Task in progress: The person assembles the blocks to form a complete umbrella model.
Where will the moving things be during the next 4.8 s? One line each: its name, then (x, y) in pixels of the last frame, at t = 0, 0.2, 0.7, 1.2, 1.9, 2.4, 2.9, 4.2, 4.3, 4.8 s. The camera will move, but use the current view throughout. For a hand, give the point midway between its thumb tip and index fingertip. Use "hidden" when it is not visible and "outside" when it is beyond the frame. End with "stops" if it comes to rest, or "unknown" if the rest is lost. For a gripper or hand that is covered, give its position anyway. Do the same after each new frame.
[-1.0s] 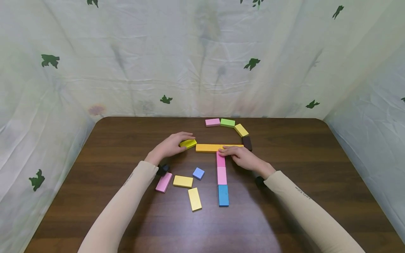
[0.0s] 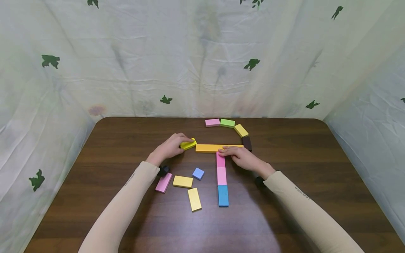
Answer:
bright yellow block: (189, 144) (189, 143) (193, 137) (197, 133) (198, 130) stops
left hand: (182, 145) (182, 144) (187, 138) (191, 134) (194, 131) (194, 129) (194, 128) (192, 129) (192, 129) (188, 128)

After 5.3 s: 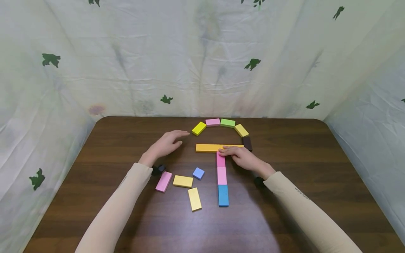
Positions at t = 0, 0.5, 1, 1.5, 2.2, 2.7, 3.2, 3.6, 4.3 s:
pink block: (164, 182) (164, 182) (164, 182) (165, 182) (164, 182) (163, 177) (170, 167) (176, 161) (184, 152)
left hand: (180, 138) (173, 152) (165, 164) (160, 178) (159, 182) (158, 177) (165, 168) (171, 161) (179, 152)

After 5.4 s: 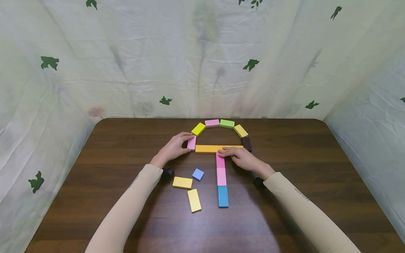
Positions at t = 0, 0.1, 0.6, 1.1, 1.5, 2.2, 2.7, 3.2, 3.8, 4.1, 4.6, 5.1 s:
pale yellow block: (194, 201) (194, 201) (194, 201) (194, 201) (194, 201) (194, 201) (194, 201) (194, 201) (195, 205) (196, 206) (201, 211) (207, 213)
left hand: (187, 143) (187, 142) (188, 142) (188, 142) (187, 142) (182, 158) (186, 181) (188, 196) (190, 200) (191, 203) (194, 209) (200, 214)

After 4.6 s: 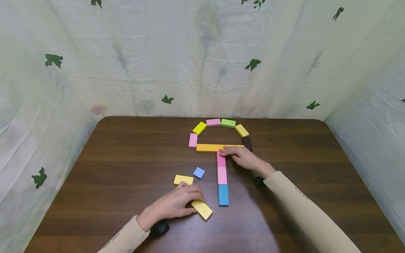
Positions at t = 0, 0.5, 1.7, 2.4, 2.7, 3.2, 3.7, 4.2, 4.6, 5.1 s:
pale yellow block: (202, 209) (208, 211) (215, 219) stops
left hand: (195, 207) (201, 211) (211, 221) (212, 220) (212, 220) (211, 219) (210, 218) (209, 218) (204, 209) (184, 186)

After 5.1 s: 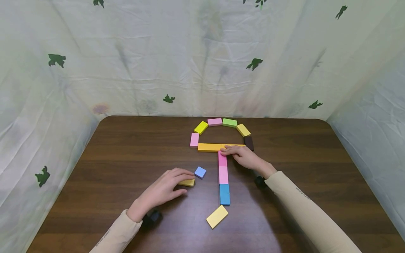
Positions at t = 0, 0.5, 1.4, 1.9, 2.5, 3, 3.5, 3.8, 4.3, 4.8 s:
pale yellow block: (187, 182) (186, 181) (187, 186) (192, 204) (193, 218) (195, 219) stops
left hand: (186, 186) (182, 181) (183, 186) (188, 202) (190, 217) (191, 219) (193, 220) stops

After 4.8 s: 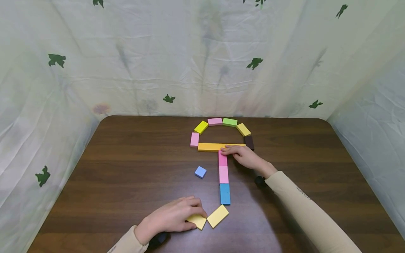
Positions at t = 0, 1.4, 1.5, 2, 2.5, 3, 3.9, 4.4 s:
small blue square block: (201, 171) (200, 173) (200, 173) (198, 176) (191, 185) (184, 198) (182, 206) (182, 206)
left hand: (195, 222) (197, 175) (197, 175) (196, 177) (188, 187) (181, 200) (180, 212) (182, 213)

